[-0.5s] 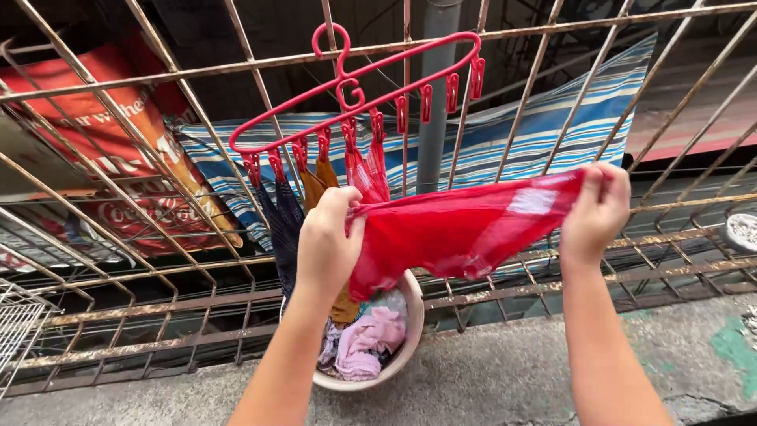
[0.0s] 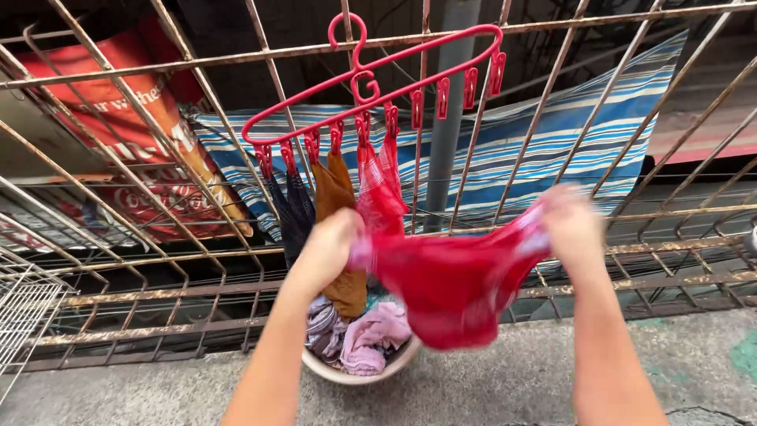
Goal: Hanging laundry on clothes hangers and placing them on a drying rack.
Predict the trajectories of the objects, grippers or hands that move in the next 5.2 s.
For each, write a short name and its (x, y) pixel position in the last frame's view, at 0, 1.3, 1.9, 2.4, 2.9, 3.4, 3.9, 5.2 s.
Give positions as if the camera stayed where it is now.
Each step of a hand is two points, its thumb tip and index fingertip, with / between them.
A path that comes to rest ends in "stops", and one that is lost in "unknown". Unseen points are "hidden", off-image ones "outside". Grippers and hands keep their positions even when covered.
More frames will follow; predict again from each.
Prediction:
red underwear with white pattern: (455, 282) (430, 237) (423, 209) (417, 192) (419, 188) (419, 187) (436, 229) (414, 209)
left hand: (353, 228)/(354, 224) (432, 181)/(432, 174) (411, 153)/(417, 153) (405, 138)/(411, 136) (403, 134)/(404, 133) (400, 124)/(400, 129) (469, 186)/(454, 144) (428, 127)/(428, 125)
right hand: (571, 197)/(569, 193) (444, 178)/(443, 185) (437, 159)/(438, 161) (425, 97)/(415, 101) (424, 95)/(422, 102) (420, 104)/(420, 115) (472, 166)/(467, 162) (449, 94)/(438, 95)

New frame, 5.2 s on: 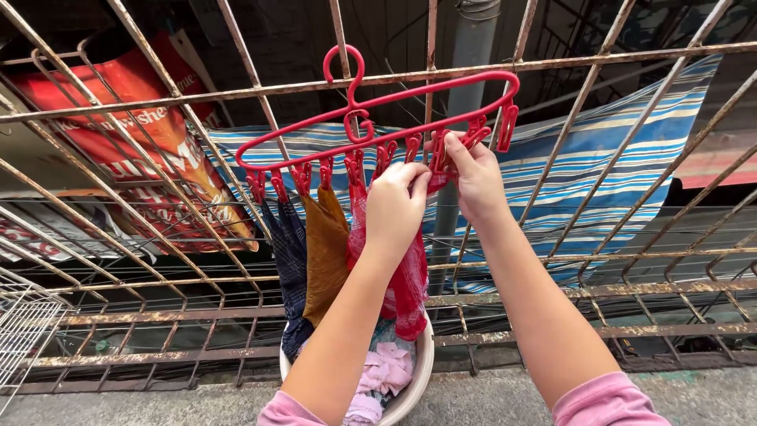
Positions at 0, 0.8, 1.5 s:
red underwear with white pattern: (412, 260) (415, 265) (439, 289)
left hand: (429, 174)/(429, 170) (395, 310)/(387, 297) (369, 310)/(372, 296)
right hand: (454, 136)/(442, 136) (436, 286)/(430, 270) (527, 313)/(523, 309)

